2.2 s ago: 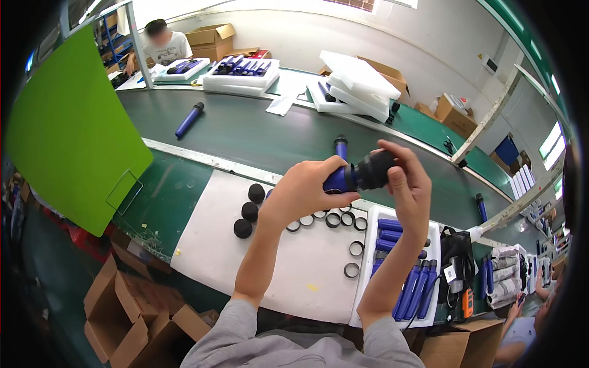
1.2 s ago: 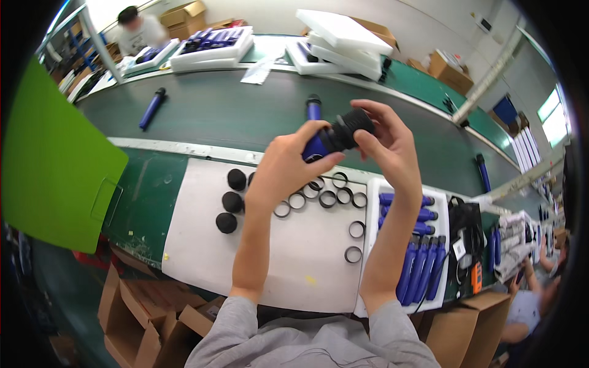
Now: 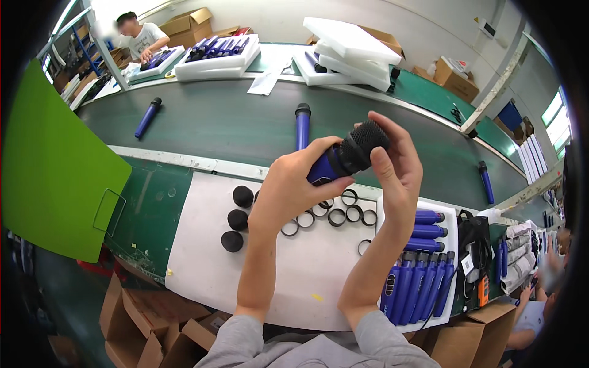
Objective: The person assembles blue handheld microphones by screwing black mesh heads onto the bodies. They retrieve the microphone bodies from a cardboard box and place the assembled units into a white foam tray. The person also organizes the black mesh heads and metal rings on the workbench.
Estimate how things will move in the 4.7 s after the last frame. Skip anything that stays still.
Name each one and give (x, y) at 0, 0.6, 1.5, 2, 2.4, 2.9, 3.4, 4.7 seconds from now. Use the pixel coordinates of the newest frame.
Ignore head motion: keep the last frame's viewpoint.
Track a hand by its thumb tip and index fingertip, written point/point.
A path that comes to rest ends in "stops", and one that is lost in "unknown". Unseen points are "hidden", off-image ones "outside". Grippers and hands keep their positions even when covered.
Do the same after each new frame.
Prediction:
blue microphone body: (319, 171) (318, 166) (321, 191) (321, 185) (329, 176) (338, 180) (348, 181) (343, 183)
black mesh microphone head: (365, 144) (370, 130) (380, 171) (374, 165) (401, 141) (374, 153) (375, 158) (375, 160)
left hand: (344, 181)/(334, 139) (343, 174)/(332, 145) (347, 170)/(347, 181) (344, 163)/(345, 169) (358, 181)/(353, 160) (364, 188)/(354, 167) (371, 184)/(357, 155) (369, 198)/(356, 175)
right hand: (367, 149)/(374, 115) (385, 133)/(388, 107) (350, 171)/(358, 151) (355, 163)/(360, 140) (421, 147)/(416, 112) (371, 162)/(381, 123) (366, 156)/(383, 134) (397, 170)/(382, 125)

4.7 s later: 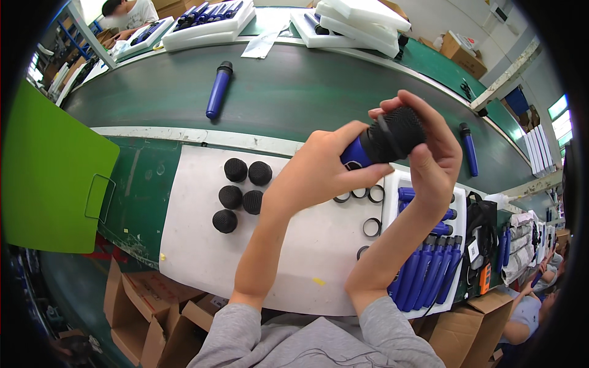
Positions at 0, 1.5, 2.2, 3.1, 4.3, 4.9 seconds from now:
blue microphone body: (352, 156) (355, 148) (356, 149) (354, 146) (361, 184) (365, 166)
black mesh microphone head: (396, 133) (386, 119) (383, 121) (388, 125) (427, 166) (420, 153)
left hand: (384, 177)/(368, 148) (382, 151)/(358, 122) (375, 151)/(354, 128) (384, 158)/(369, 144) (368, 211)/(367, 197) (377, 193)/(371, 171)
right hand: (425, 149)/(404, 90) (397, 122)/(391, 89) (386, 116)/(391, 105) (416, 117)/(379, 79) (408, 180)/(422, 155) (417, 170)/(432, 145)

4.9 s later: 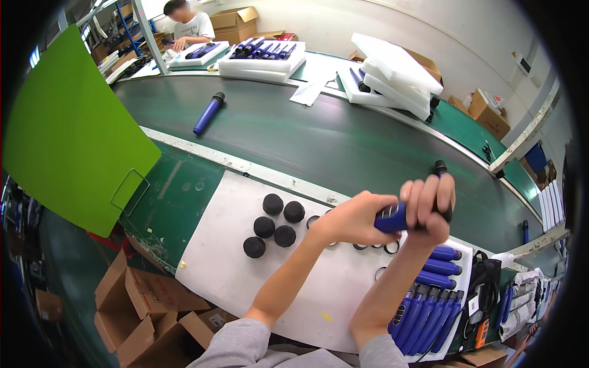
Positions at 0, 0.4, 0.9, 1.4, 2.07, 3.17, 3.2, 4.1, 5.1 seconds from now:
blue microphone body: (388, 219) (394, 206) (379, 223) (376, 234) (390, 226) (393, 220) (393, 219) (406, 218) (415, 163)
black mesh microphone head: (433, 212) (432, 192) (426, 205) (430, 228) (432, 211) (429, 205) (429, 204) (437, 204) (414, 144)
left hand: (394, 243)/(392, 224) (396, 222)/(391, 203) (387, 240)/(387, 228) (380, 257)/(380, 244) (391, 248)/(391, 234) (398, 244)/(390, 234) (397, 243)/(391, 232) (405, 239)/(402, 224) (376, 189)/(381, 166)
right hand: (429, 224)/(443, 206) (424, 175)/(432, 172) (419, 195)/(428, 187) (422, 243)/(433, 220) (428, 219)/(428, 198) (432, 205)/(426, 176) (432, 203)/(426, 175) (449, 205)/(440, 166) (405, 173)/(420, 173)

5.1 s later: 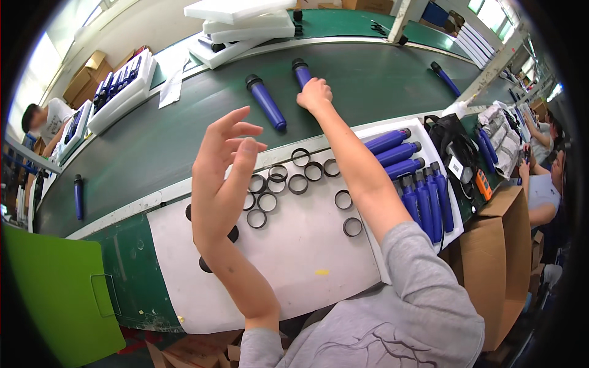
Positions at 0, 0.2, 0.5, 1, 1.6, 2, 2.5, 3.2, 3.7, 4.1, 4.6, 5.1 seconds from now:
blue microphone body: (305, 80) (158, 164) stops
black mesh microphone head: (299, 64) (253, 74) stops
blue microphone body: (387, 142) (387, 142) (381, 146) (378, 146) (379, 151) (171, 187) (77, 314) (78, 291) (81, 278) (89, 279) (78, 280) (106, 263)
black mesh microphone head: (218, 206) (218, 206) (218, 206) (218, 206) (218, 206) (218, 206) (218, 206) (218, 206) (218, 206) (218, 206) (229, 118) (264, 88)
black metal ring: (297, 184) (297, 184) (297, 184) (297, 184) (297, 184) (297, 184) (301, 183) (299, 208) stops
black metal ring: hidden hidden hidden hidden hidden hidden hidden (200, 87) (231, 99) (287, 108) (260, 114) (259, 119)
left hand: (251, 138)/(247, 111) (249, 149)/(246, 121) (262, 151)/(257, 126) (266, 150)/(257, 131) (332, 173)/(312, 128) (208, 142)/(211, 137) (224, 141)/(229, 152) (237, 135)/(205, 135) (257, 118)/(209, 108) (314, 125)/(247, 97) (281, 128)/(235, 114) (288, 134)/(242, 120)
right hand: (303, 95)/(318, 86) (330, 105)/(330, 103) (408, 136)/(409, 125) (406, 137)/(408, 127) (406, 120)/(402, 94) (281, 146)/(273, 125) (311, 192)/(302, 171) (198, 83)/(206, 63) (276, 66)/(229, 78) (229, 206)/(212, 180) (244, 111)/(238, 101) (298, 61)/(275, 64)

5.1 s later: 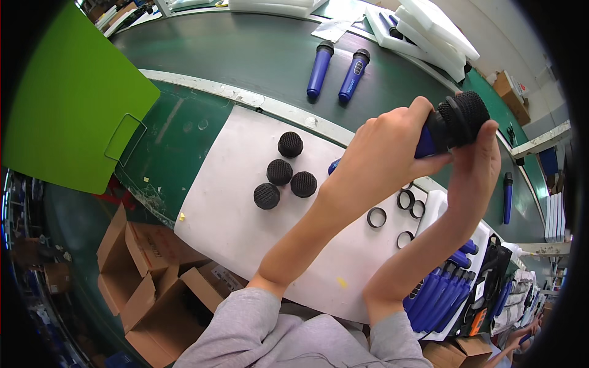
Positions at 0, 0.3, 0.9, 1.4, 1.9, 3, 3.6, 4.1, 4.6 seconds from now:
black mesh microphone head: (462, 117) (449, 119) (451, 119) (446, 113) (443, 119) (456, 137) (451, 131) (457, 142) (455, 139)
black metal ring: (436, 132) (427, 128) (432, 128) (428, 122) (425, 128) (437, 143) (429, 137) (433, 145) (435, 143)
left hand: (446, 164)/(422, 118) (440, 156)/(414, 113) (434, 152)/(418, 111) (431, 148)/(414, 113) (434, 147)/(412, 116) (441, 162)/(424, 131) (434, 155)/(415, 129) (443, 165)/(428, 139) (444, 163)/(425, 138)
right hand: (496, 127)/(471, 105) (478, 118)/(455, 107) (471, 117)/(456, 107) (469, 108)/(450, 105) (452, 105)/(450, 120) (469, 137)/(458, 108) (464, 125)/(450, 104) (471, 134)/(460, 120) (468, 130)/(461, 120)

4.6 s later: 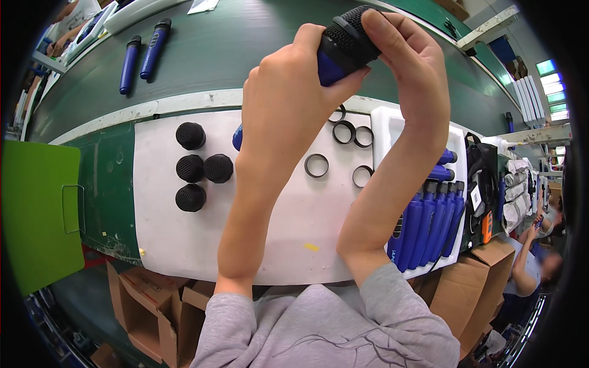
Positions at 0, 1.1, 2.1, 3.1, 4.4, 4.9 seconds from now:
blue microphone body: (327, 70) (328, 69) (320, 70) (304, 74) (345, 122) (347, 108)
black mesh microphone head: (354, 37) (362, 34) (347, 34) (333, 38) (424, 74) (417, 63)
left hand: (359, 74)/(321, 55) (370, 73)/(341, 60) (360, 73)/(326, 45) (334, 83)/(311, 48) (362, 138)/(357, 113) (362, 131)/(356, 101)
right hand: (371, 19)/(364, 15) (383, 20)/(345, 3) (367, 22)/(334, 3) (312, 15)/(312, 11) (401, 53)/(379, 10) (408, 43)/(394, 7)

